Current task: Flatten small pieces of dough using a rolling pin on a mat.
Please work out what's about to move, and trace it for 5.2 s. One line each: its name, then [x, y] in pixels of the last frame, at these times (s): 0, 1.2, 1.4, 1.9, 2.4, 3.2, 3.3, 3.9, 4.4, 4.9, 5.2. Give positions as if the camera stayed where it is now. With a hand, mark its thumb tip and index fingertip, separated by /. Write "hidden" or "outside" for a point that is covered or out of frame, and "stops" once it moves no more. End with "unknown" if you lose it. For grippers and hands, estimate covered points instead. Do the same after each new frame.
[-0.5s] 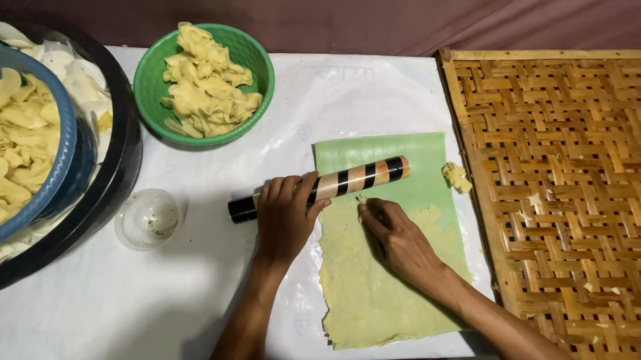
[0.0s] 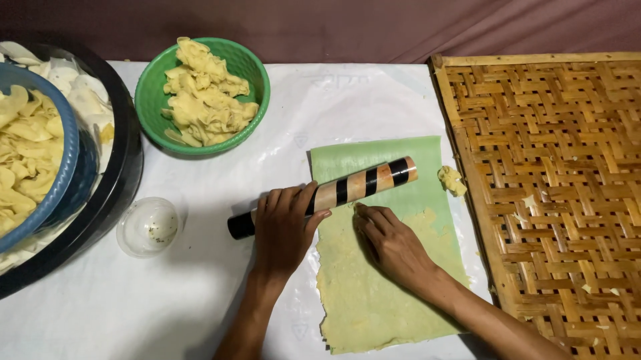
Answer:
black-striped rolling pin: [324, 197] [332, 196] [328, 179] [327, 174] [333, 239] [332, 174] [333, 175] [330, 176] [330, 175] [329, 158] [327, 169]
left hand: [330, 213]/[314, 184] [337, 173]/[323, 143] [332, 140]/[306, 110] [343, 184]/[324, 161] [349, 250]/[342, 222] [341, 142]/[333, 143] [347, 179]/[333, 163] [346, 182]/[327, 165] [346, 181]/[327, 164] [337, 173]/[317, 150] [334, 186]/[312, 161]
right hand: [361, 230]/[355, 224] [368, 162]/[370, 131] [367, 127]/[375, 93] [381, 103]/[379, 87] [371, 224]/[374, 190] [382, 93]/[389, 71] [393, 92]/[396, 77] [451, 188]/[449, 181] [445, 181]/[449, 176] [475, 188]/[472, 175] [386, 232]/[385, 224]

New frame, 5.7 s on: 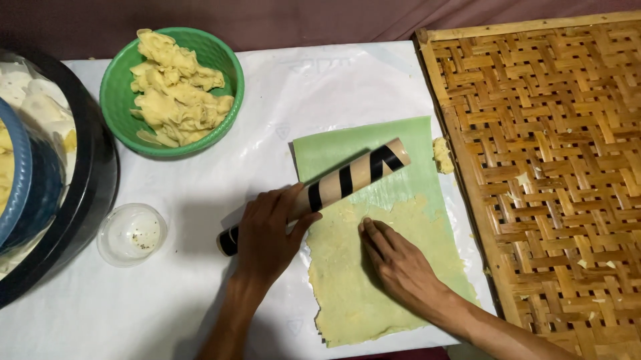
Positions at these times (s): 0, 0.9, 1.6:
black-striped rolling pin: [314, 197] [346, 219] [350, 192]
left hand: [318, 213]/[301, 186] [367, 207]/[354, 176] [371, 150]/[349, 108]
right hand: [370, 253]/[360, 227] [391, 221]/[397, 184] [400, 154]/[411, 116]

